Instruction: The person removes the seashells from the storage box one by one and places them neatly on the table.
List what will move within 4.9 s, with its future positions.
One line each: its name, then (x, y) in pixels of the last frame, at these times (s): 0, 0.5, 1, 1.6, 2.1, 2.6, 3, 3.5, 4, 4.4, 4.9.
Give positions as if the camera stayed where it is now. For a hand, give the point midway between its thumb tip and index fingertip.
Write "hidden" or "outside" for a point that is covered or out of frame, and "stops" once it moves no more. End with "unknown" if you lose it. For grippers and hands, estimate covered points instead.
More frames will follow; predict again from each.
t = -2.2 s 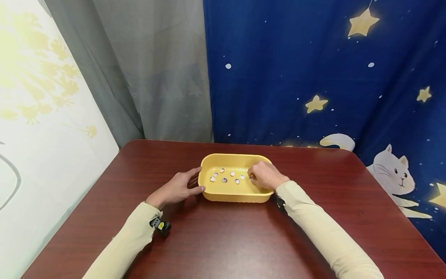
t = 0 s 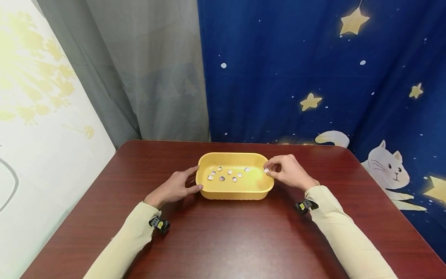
small white seashell: (266, 170) (277, 171) (280, 181) (278, 198) (274, 205) (266, 210) (256, 216) (232, 217) (221, 215) (216, 218) (216, 220)
right hand: (261, 172) (272, 171) (275, 182) (273, 200) (270, 208) (261, 213) (251, 220) (231, 220) (216, 218) (210, 220) (212, 217)

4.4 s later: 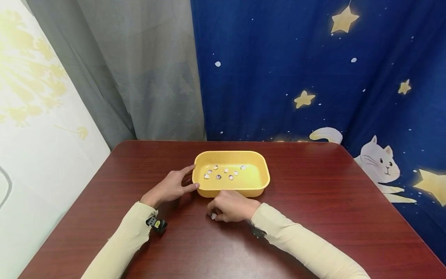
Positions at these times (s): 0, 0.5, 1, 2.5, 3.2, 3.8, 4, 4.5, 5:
small white seashell: (231, 177) (231, 177) hidden (232, 178) (234, 175) (230, 184) (229, 187) (228, 191) (226, 198)
right hand: (208, 218) (209, 215) (221, 180) (227, 178) (229, 175) (225, 187) (224, 189) (223, 194) (222, 201)

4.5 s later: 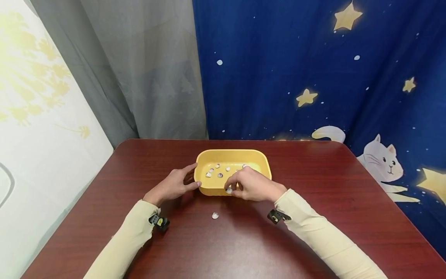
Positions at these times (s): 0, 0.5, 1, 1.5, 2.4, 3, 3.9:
small white seashell: (229, 190) (227, 197) (225, 209) (224, 212) stops
right hand: (224, 193) (223, 200) (221, 212) (220, 214) (220, 215) (220, 190) (234, 172)

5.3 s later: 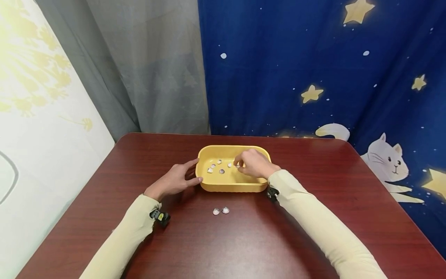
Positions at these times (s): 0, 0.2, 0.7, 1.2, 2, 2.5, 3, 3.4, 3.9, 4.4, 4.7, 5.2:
small cream-white seashell: (238, 166) (238, 167) (240, 175) (241, 186) (237, 204) (237, 208) stops
right hand: (232, 167) (233, 169) (235, 177) (236, 189) (232, 207) (234, 211) (231, 211) (231, 211) (234, 184) (241, 167) (243, 164) (246, 165)

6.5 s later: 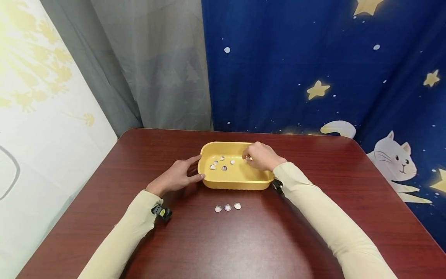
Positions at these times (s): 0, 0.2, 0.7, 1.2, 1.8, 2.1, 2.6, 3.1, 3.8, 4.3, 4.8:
small white and lilac seashell: (247, 158) (246, 160) (246, 173) (246, 192) (246, 204) (245, 207) stops
right hand: (241, 159) (240, 161) (240, 174) (240, 196) (242, 209) (241, 210) (242, 208) (239, 183) (229, 166) (224, 168) (221, 170)

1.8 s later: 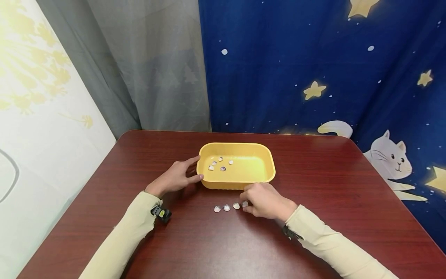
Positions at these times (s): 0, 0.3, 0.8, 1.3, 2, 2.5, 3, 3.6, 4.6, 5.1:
small purple seashell: (223, 168) (223, 168) (223, 168) (223, 168) (223, 168) (223, 168) (223, 169) (223, 168) (233, 169) (239, 171)
right hand: (241, 208) (240, 210) (241, 207) (237, 183) (227, 166) (222, 169) (220, 171) (222, 170) (225, 170) (232, 174)

